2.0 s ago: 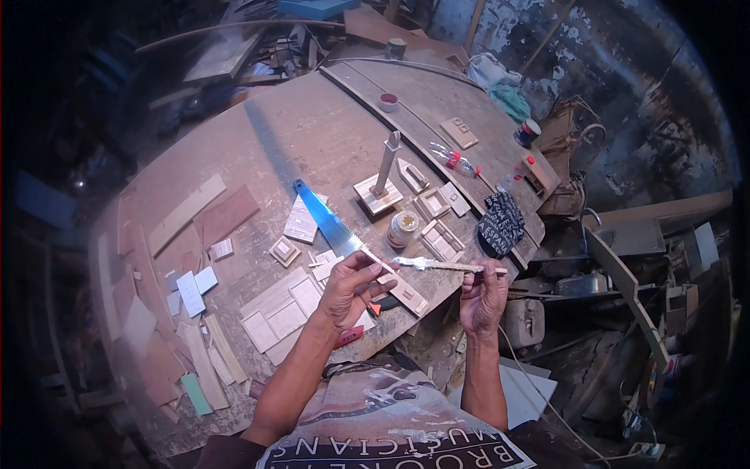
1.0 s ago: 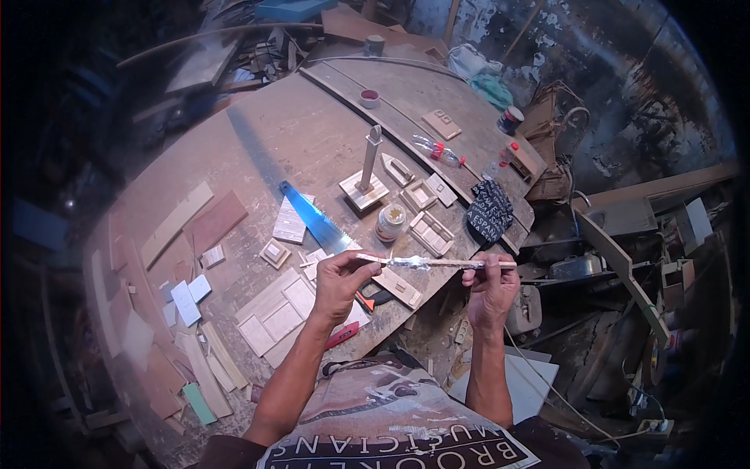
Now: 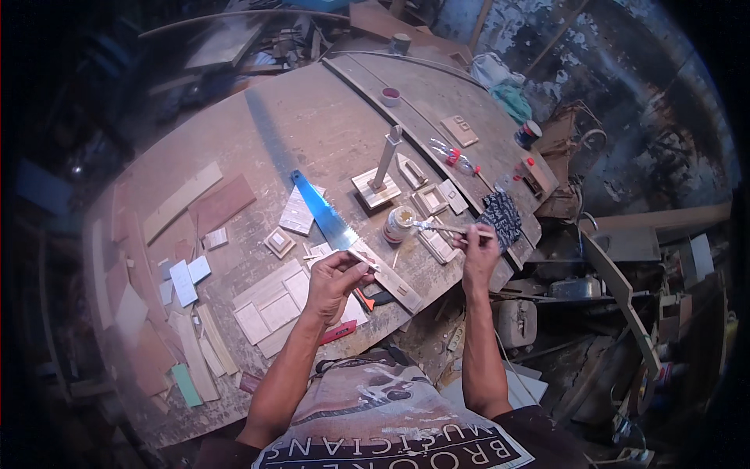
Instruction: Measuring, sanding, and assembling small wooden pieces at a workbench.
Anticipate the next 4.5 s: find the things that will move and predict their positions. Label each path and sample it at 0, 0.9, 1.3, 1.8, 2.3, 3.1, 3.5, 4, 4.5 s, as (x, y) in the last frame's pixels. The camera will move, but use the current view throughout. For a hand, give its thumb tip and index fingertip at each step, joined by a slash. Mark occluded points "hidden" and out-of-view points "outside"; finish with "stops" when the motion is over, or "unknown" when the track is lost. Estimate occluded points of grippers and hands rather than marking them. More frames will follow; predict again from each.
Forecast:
long wooden glue applicator stick: (452, 229) (411, 236) (414, 237) (417, 237) (440, 214) (405, 211) stops
short thin wooden strip: (364, 261) (354, 249) (357, 253) (362, 255) (356, 261) (339, 249) (333, 251) (338, 250) (342, 252)
left hand: (363, 267)/(365, 260) (350, 256)/(356, 250) (354, 261)/(359, 256) (359, 263)/(363, 257) (353, 262)/(358, 259) (335, 251)/(343, 252) (334, 256)/(340, 253) (335, 256)/(340, 251) (340, 258)/(345, 251)
right hand: (473, 227)/(470, 226) (447, 229)/(441, 224) (452, 231)/(448, 227) (453, 222)/(447, 224) (462, 209)/(458, 210) (367, 272)/(346, 245) (357, 277)/(338, 251) (364, 283)/(359, 246) (378, 279)/(366, 246)

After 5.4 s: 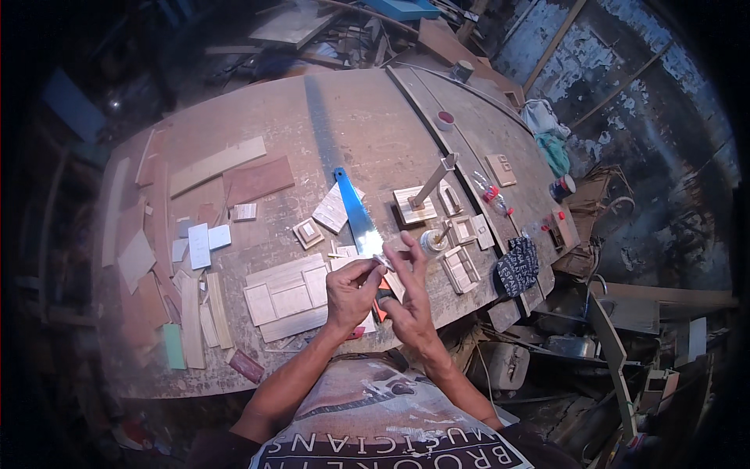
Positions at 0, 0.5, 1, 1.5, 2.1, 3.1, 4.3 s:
short thin wooden strip: (382, 263) (383, 265) (381, 264) (364, 271) (292, 297) stops
left hand: (379, 271)/(383, 266) (380, 270)/(387, 268) (378, 272)/(385, 268) (360, 274)/(368, 272) (299, 305)/(296, 304) (292, 303)/(293, 307) (286, 308)/(288, 305)
right hand: (387, 301)/(383, 249) (404, 286)/(399, 247) (406, 290)/(394, 264) (406, 308)/(391, 281) (379, 326)/(370, 308) (388, 314)/(381, 297) (349, 308)/(343, 297)

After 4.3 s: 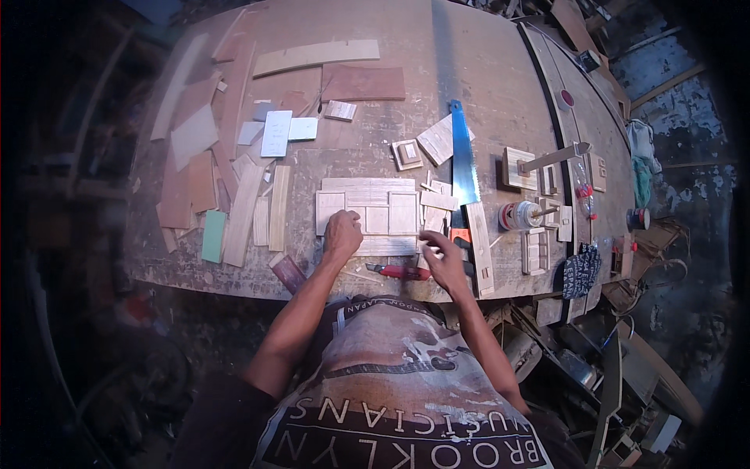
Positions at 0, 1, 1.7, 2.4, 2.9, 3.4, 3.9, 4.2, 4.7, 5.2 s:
small pale stick: hidden hidden (454, 277) (462, 286) (463, 286) (460, 286) (401, 227) (405, 213) (395, 200) (384, 198)
left hand: (355, 224)/(357, 221) (334, 237)/(328, 205) (381, 209)/(390, 188) (380, 207)/(386, 181) (381, 209)/(388, 184) (326, 226)/(320, 209) (344, 241)/(344, 215) (339, 233)/(336, 210) (347, 224)/(349, 204) (357, 230)/(359, 212)
right hand: (427, 248)/(425, 234) (428, 266)/(434, 251) (446, 280)/(457, 264) (453, 291)/(462, 275) (454, 290)/(462, 274) (451, 290)/(459, 273) (402, 239)/(404, 215) (401, 228)/(406, 202) (397, 215)/(396, 189) (390, 216)/(386, 189)

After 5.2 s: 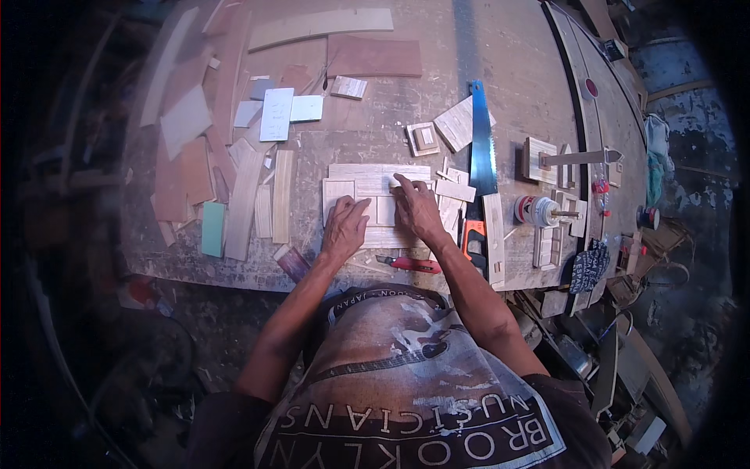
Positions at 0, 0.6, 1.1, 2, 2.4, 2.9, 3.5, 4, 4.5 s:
left hand: (365, 220)/(368, 201) (360, 215)/(360, 189) (362, 212)/(366, 179) (362, 211)/(366, 179) (362, 211)/(368, 179) (361, 212)/(369, 178) (362, 212)/(369, 179) (361, 211)/(369, 180) (360, 205)/(366, 178)

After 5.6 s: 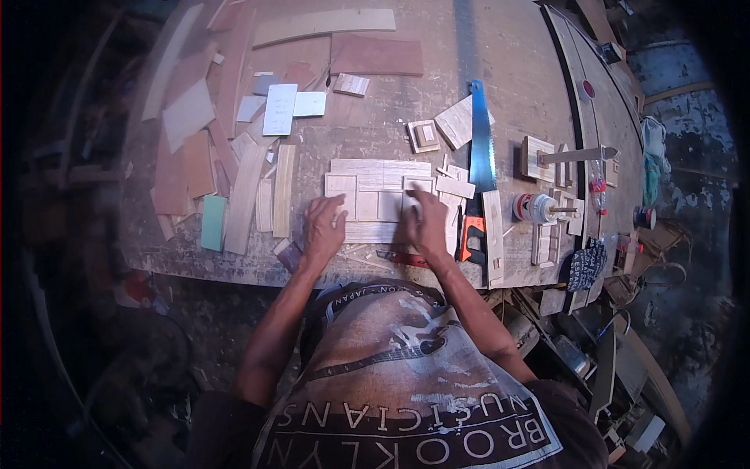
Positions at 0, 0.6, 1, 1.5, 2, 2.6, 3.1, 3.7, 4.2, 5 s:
small pale stick: hidden (403, 199) (397, 198) (396, 198) (449, 196) (446, 200) (446, 199) (445, 199) (429, 203) hidden
left hand: (342, 214)/(342, 199) (359, 212)/(353, 211) (370, 220)/(373, 209) (373, 223)/(374, 213) (324, 205)/(318, 194) (322, 206)/(319, 198) (321, 207)/(320, 200) (321, 206)/(319, 199) (359, 214)/(362, 206) (371, 216)/(370, 211)
right hand: (411, 214)/(413, 187) (388, 207)/(402, 197) (381, 204)/(397, 197) (379, 204)/(397, 197) (441, 203)/(452, 191) (433, 210)/(448, 195) (433, 208)/(447, 194) (433, 208)/(446, 194) (429, 208)/(432, 198) (394, 213)/(396, 207)

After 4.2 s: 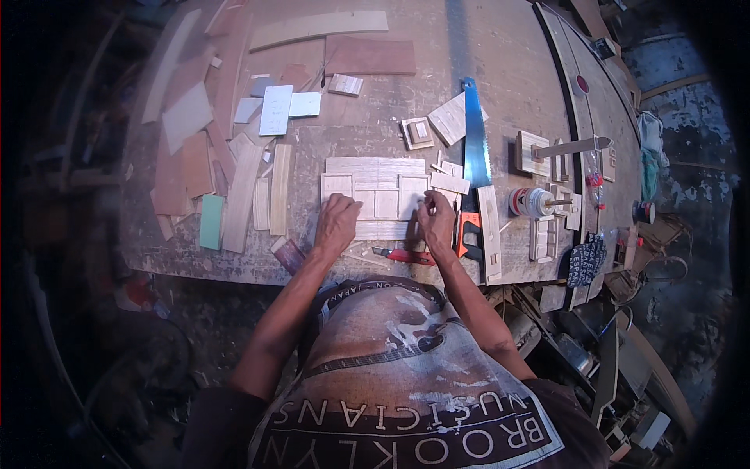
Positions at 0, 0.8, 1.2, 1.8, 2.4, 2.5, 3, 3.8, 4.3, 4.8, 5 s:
small pale stick: (425, 199) hidden hidden hidden hidden hidden hidden (446, 244) hidden hidden hidden
left hand: (355, 212)/(359, 204) (367, 213)/(366, 209) (369, 210)/(368, 204) (375, 204)/(365, 203) (375, 205)/(367, 201) (375, 206)/(367, 201) (375, 205)/(367, 200) (305, 231)/(304, 227) (329, 242)/(321, 243) (353, 210)/(375, 192) (353, 210)/(375, 193)
right hand: (425, 205)/(428, 195) (391, 210)/(393, 205) (379, 208)/(385, 210) (377, 210)/(385, 210) (377, 209)/(386, 210) (377, 210)/(386, 210) (379, 209)/(386, 210) (431, 242)/(435, 235) (449, 287)/(449, 285) (459, 305)/(460, 303) (461, 304)/(462, 301)

